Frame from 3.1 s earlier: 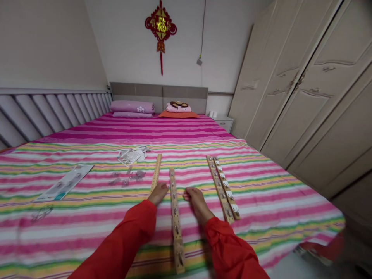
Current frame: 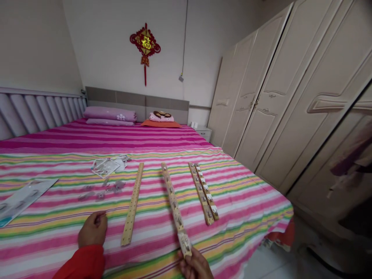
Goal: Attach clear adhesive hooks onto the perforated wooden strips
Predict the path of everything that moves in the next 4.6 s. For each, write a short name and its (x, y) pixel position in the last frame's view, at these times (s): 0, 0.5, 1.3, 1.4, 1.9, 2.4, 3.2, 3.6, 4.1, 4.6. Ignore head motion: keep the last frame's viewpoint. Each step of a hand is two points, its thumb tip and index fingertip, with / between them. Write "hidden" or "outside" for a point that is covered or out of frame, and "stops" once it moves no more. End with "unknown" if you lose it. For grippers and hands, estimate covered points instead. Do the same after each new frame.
wooden strip with hooks: (174, 205) (192, 192) stops
clear adhesive hook: hidden hidden hidden hidden hidden hidden hidden hidden (106, 186) (124, 212)
left hand: (104, 215)/(105, 214) (104, 215)/(105, 214) (103, 217)/(105, 215) (103, 217)/(105, 215) (104, 216)/(106, 215) (105, 217)/(106, 215) (110, 186)/(113, 183) (114, 185)/(118, 184) (110, 188)/(110, 186) (118, 222)/(118, 215)
right hand: (187, 252)/(184, 244) (198, 221)/(197, 220) (167, 238)/(169, 241) (147, 243)/(151, 237) (122, 238)/(136, 211) (135, 236)/(141, 212) (153, 211)/(151, 210) (154, 211)/(151, 216) (154, 210)/(151, 215) (156, 209)/(155, 217)

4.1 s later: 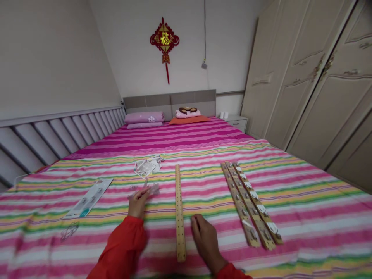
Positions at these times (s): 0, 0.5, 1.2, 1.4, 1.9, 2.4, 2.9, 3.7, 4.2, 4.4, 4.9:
clear adhesive hook: (146, 188) (165, 218) (179, 262) (182, 262) (186, 246) (181, 254) (179, 249) (181, 245) stops
left hand: (149, 190)/(149, 188) (160, 227)/(160, 220) (176, 259)/(177, 254) (175, 256)/(178, 250) (180, 257)/(178, 248) (177, 251)/(172, 251) (180, 236)/(178, 235) (181, 231)/(176, 232) (180, 232)/(175, 232) (180, 231)/(175, 231) (181, 227)/(174, 237)
right hand: (193, 218)/(191, 222) (196, 219)/(196, 227) (183, 261)/(180, 253) (181, 263)/(179, 241) (187, 244)/(191, 240) (190, 247)/(191, 233) (183, 242)/(186, 243) (183, 233)/(186, 234) (182, 233)/(187, 236) (182, 233)/(188, 237) (181, 243)/(186, 262)

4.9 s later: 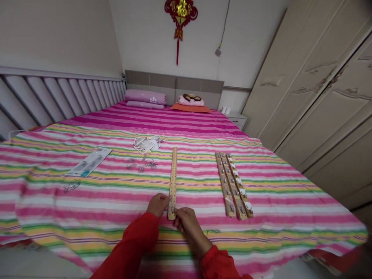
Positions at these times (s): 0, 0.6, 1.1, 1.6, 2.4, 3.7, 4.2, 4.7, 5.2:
clear adhesive hook: hidden hidden hidden hidden hidden (150, 160) (161, 176) (173, 198) (174, 203)
left hand: (174, 195)/(167, 202) (172, 199)/(166, 204) (173, 200)/(166, 202) (173, 200)/(165, 201) (171, 192)/(165, 200) (151, 158)/(150, 158) (158, 181)/(156, 180) (167, 205)/(170, 203) (168, 206)/(171, 204)
right hand: (173, 206)/(176, 219) (175, 204)/(176, 218) (176, 204)/(176, 217) (175, 205)/(176, 218) (174, 206)/(177, 221) (185, 195)/(184, 202) (185, 189)/(183, 197) (177, 195)/(176, 186) (178, 197)/(174, 196)

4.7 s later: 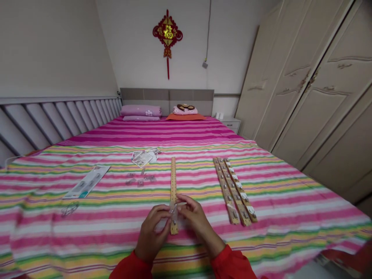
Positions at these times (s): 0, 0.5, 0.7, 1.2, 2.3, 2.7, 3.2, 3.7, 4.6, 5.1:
clear adhesive hook: (174, 211) (174, 216) (174, 217) (175, 213) (173, 203) stops
left hand: (169, 219)/(172, 217) (169, 220)/(172, 218) (168, 220)/(172, 218) (166, 220)/(170, 218) (169, 207)/(169, 201) (171, 202)/(171, 199) (172, 202)/(171, 200) (171, 203)/(171, 201) (172, 203)/(175, 199) (171, 199)/(173, 201)
right hand: (177, 207)/(176, 197) (179, 209)/(175, 208) (179, 215)/(171, 214) (183, 207)/(180, 205) (177, 196)/(178, 196) (176, 195)/(176, 194) (176, 196)/(175, 193) (176, 196)/(176, 194) (177, 198)/(179, 200) (177, 196)/(178, 200)

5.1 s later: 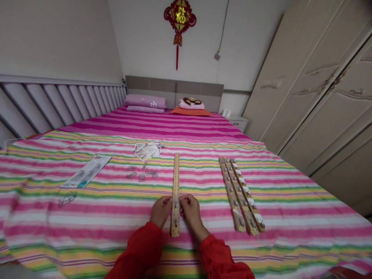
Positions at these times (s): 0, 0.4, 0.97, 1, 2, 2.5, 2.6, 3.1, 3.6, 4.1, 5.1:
clear adhesive hook: (142, 177) (142, 177) (142, 177) (142, 177) (140, 177) (155, 185) (163, 188) (178, 200) (183, 201) (179, 199) (176, 187)
left hand: (174, 198)/(175, 200) (174, 194)/(172, 200) (174, 195)/(170, 200) (174, 195)/(170, 200) (144, 177)/(142, 181) (155, 186)/(152, 188) (161, 190)/(158, 191) (174, 197)/(177, 201) (178, 203)/(185, 201) (174, 198)/(179, 189) (175, 187)/(173, 185)
right hand: (179, 196)/(181, 199) (178, 198)/(182, 199) (178, 205)/(182, 200) (178, 205)/(182, 200) (183, 198)/(182, 201) (185, 196)/(185, 200) (186, 194)/(185, 199) (181, 194)/(182, 197) (184, 194)/(184, 201) (182, 192)/(183, 196) (178, 183)/(177, 182)

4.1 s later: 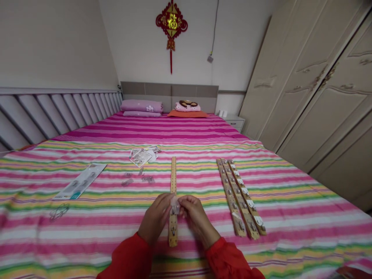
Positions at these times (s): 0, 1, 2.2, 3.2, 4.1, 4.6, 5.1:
clear adhesive hook: (175, 206) (173, 193) stops
clear adhesive hook: (127, 182) (127, 182) (127, 182) (127, 182) (131, 178) (173, 186) (177, 186)
left hand: (170, 205)/(175, 196) (172, 193)/(171, 191) (171, 195)/(174, 189) (161, 191)/(162, 185) (131, 182)/(129, 183) (172, 184)/(169, 185) (180, 188)/(177, 189)
right hand: (179, 199)/(179, 202) (175, 189)/(174, 188) (176, 191)/(172, 188) (177, 192)/(176, 185) (182, 189)/(179, 187) (181, 191)/(180, 189) (181, 186)/(180, 188)

